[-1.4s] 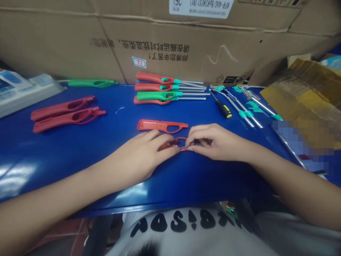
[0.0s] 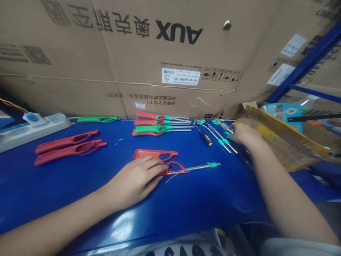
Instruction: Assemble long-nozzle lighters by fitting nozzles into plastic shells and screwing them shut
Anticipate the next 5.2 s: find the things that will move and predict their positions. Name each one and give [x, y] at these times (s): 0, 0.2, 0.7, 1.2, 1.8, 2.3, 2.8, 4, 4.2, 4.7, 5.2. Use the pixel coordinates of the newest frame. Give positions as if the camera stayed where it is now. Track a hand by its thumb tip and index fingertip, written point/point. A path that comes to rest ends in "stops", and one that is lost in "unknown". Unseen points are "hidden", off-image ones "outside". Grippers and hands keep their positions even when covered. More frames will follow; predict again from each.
small green plastic trigger: hidden [229, 133] [189, 147] [189, 146] [183, 144] [181, 165] [178, 162] [178, 162] [178, 162] [178, 162] [173, 169]
right hand: [230, 136]/[228, 131] [228, 136]/[230, 136] [186, 142]/[189, 141] [185, 149]/[194, 149] [187, 147]/[189, 148] [187, 165]/[190, 166] [184, 174]/[188, 170] [184, 171]/[189, 171] [182, 173]/[188, 170] [180, 171]/[185, 165] [182, 169]/[181, 171]

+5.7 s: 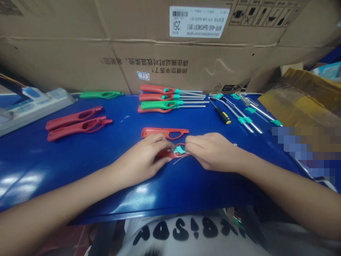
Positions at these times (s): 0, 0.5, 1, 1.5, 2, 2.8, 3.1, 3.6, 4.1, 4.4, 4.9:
left hand: [170, 157]/[175, 150] [172, 157]/[178, 146] [172, 156]/[180, 146] [173, 156]/[182, 146] [172, 156]/[181, 146] [171, 156]/[177, 150] [171, 156]/[177, 150] [172, 156]/[176, 151] [178, 154]/[178, 145] [178, 153]/[178, 151] [176, 151]/[174, 149]
right hand: [191, 151]/[191, 154] [189, 154]/[191, 158] [192, 153]/[192, 158] [192, 154]/[190, 156] [192, 155]/[189, 157] [193, 152]/[192, 156] [194, 152]/[192, 156] [194, 153]/[189, 156] [192, 153]/[187, 156] [189, 155]/[189, 156] [186, 156]/[181, 149]

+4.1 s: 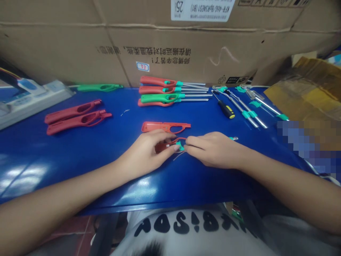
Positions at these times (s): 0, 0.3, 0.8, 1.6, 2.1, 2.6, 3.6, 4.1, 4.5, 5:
small green plastic trigger: [180, 146] [179, 147] [179, 146] [178, 144] [177, 144] [185, 141] stops
left hand: [179, 148]/[179, 140] [179, 148]/[179, 146] [177, 145]/[175, 144] [171, 142]/[178, 139] [171, 142]/[177, 140] [172, 146]/[183, 136] [170, 152]/[182, 147] [168, 153]/[184, 148] [167, 151]/[181, 146] [164, 150]/[181, 145]
right hand: [193, 148]/[189, 151] [191, 150]/[190, 150] [187, 150]/[182, 143] [188, 148]/[178, 139] [194, 143]/[198, 145] [201, 143]/[207, 143] [195, 143]/[194, 145] [194, 142]/[193, 142] [242, 103]/[238, 98] [250, 102]/[251, 93]

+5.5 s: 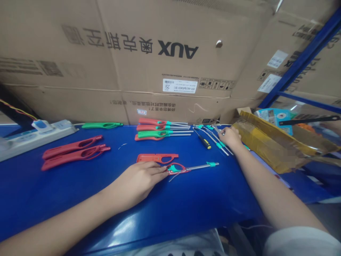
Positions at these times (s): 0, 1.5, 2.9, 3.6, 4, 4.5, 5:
small metal and white igniter piece: [221, 132] [160, 160] [165, 171] [163, 166] [164, 169] stops
left hand: [157, 178]/[171, 174] [169, 164]/[165, 169] [170, 172]/[168, 175] [165, 166]/[165, 168] [168, 169]/[170, 171] [168, 170]/[171, 170] [169, 170]/[172, 168]
right hand: [220, 133]/[220, 134] [177, 176]/[177, 175] [174, 169]/[176, 170] stops

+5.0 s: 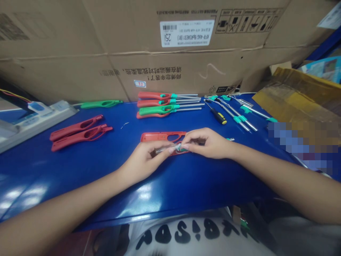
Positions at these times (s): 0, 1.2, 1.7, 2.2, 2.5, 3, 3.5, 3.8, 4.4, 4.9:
left hand: [175, 149]/[179, 147] [177, 150]/[181, 149] [177, 148]/[178, 150] [178, 150]/[180, 154] [176, 150]/[179, 152] [176, 150]/[179, 149] [172, 149]/[174, 143] [169, 155]/[168, 155] [164, 157]/[167, 157] [161, 159]/[160, 159]
right hand: [183, 148]/[181, 150] [181, 147]/[183, 149] [180, 147]/[181, 147] [178, 149]/[180, 150] [179, 148]/[181, 148] [178, 144]/[180, 147] [179, 146]/[179, 147] [182, 140]/[178, 142] [184, 144]/[178, 145] [185, 164]/[171, 156]

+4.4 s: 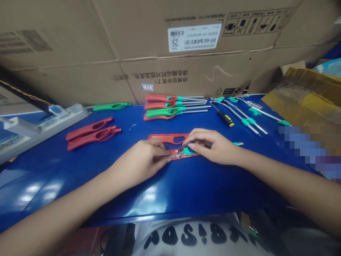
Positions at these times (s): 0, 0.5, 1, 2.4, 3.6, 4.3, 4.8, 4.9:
red lighter shell cover half: [169, 138] [169, 138] [169, 138] [169, 138] [177, 150] stops
small metal and white igniter piece: [172, 156] [172, 156] [173, 156] [178, 150] hidden hidden hidden hidden
left hand: [170, 158]/[174, 159] [167, 161]/[166, 160] [169, 159]/[174, 158] [175, 159]/[186, 155] [172, 157]/[175, 149] stops
right hand: [190, 146]/[184, 147] [192, 167]/[177, 158] [196, 171]/[178, 156] [202, 139]/[185, 141] [191, 154]/[185, 144] stops

